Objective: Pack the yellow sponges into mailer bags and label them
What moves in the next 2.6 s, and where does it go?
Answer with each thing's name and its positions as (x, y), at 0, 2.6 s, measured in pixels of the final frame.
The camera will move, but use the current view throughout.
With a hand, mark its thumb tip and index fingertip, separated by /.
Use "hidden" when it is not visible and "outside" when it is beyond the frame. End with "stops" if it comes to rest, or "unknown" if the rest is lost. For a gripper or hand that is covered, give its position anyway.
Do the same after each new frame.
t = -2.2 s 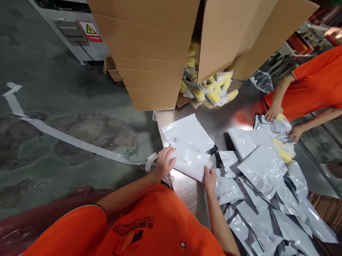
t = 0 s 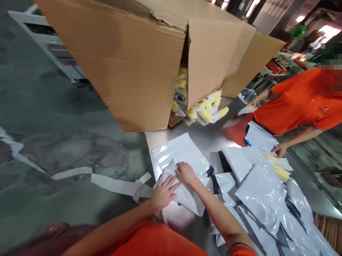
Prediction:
white plastic mailer bag: (184, 189) (185, 172)
left hand: (177, 194)/(180, 184) (183, 176)/(183, 163)
right hand: (179, 163)/(181, 160) (199, 174)/(199, 177)

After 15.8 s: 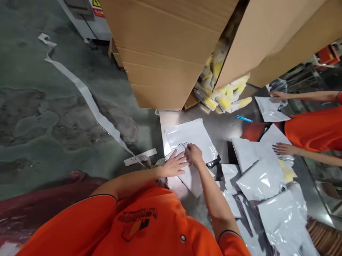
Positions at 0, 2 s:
left hand: (184, 171)/(190, 163) (197, 183)/(206, 173)

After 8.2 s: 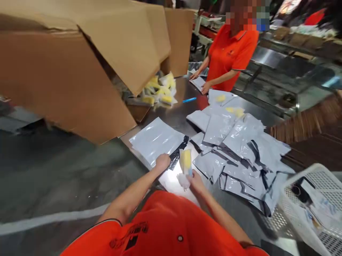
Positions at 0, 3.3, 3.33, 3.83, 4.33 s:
white plastic mailer bag: (158, 141) (170, 157) (171, 157) (162, 146) (164, 158)
left hand: (172, 159)/(170, 157) (159, 176)/(168, 167) (159, 176)/(168, 167) (145, 145)/(148, 148) (149, 159)/(148, 163)

